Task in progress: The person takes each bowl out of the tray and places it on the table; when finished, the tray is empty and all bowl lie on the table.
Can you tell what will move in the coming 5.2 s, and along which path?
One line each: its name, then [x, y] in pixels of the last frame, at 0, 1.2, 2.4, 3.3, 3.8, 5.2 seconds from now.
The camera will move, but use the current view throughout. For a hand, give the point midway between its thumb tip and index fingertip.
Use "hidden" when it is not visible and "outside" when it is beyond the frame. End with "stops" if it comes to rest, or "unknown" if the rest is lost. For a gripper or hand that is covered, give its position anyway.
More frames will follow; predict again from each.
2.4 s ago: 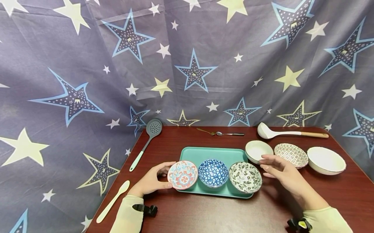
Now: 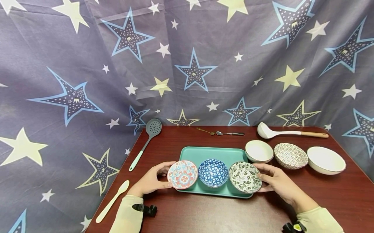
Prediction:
green leaf-patterned bowl: [245, 178] [251, 176] [266, 179] stops
right hand: [248, 170] [256, 167] [270, 173] [269, 171] [269, 171] [252, 157]

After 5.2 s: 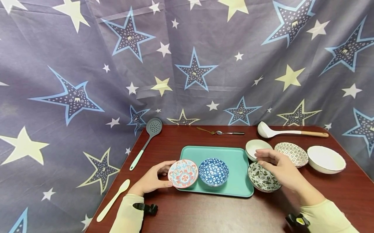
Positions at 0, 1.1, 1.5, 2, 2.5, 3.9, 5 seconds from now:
blue patterned bowl: [213, 172] [213, 172] [214, 172] [214, 172] [214, 172] [227, 160] [274, 165]
right hand: [252, 156] [219, 164] [218, 165] [219, 166] [219, 165] [233, 154] [280, 160]

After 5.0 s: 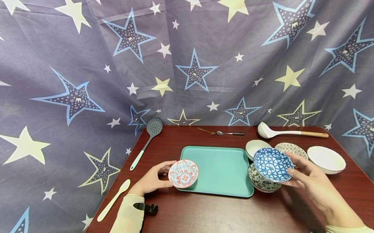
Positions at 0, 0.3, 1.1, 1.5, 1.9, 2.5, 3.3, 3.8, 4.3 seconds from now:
blue patterned bowl: [273, 165] [285, 167] [304, 176] [306, 180] [306, 183] stops
right hand: [280, 160] [292, 163] [312, 174] [314, 178] [314, 181] [313, 183] [313, 183] [325, 175] [308, 157]

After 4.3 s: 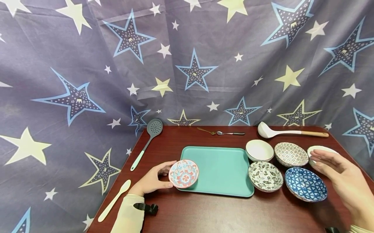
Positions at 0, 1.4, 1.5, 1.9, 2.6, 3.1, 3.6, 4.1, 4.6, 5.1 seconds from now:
pink and light blue floral bowl: [184, 174] [184, 174] [184, 174] [184, 174] [184, 174] [184, 174] [187, 174] [187, 174] [188, 172] [192, 167]
right hand: [308, 156] [232, 157] [228, 158] [217, 158] [203, 161] [197, 163] [194, 165] [192, 165] [194, 163] [199, 158]

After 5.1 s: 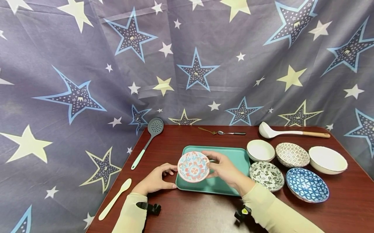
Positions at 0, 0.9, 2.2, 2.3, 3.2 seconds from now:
pink and light blue floral bowl: [193, 167] [217, 161] [291, 163] [297, 164] [331, 172]
right hand: [200, 158] [225, 152] [301, 159] [306, 160] [343, 170]

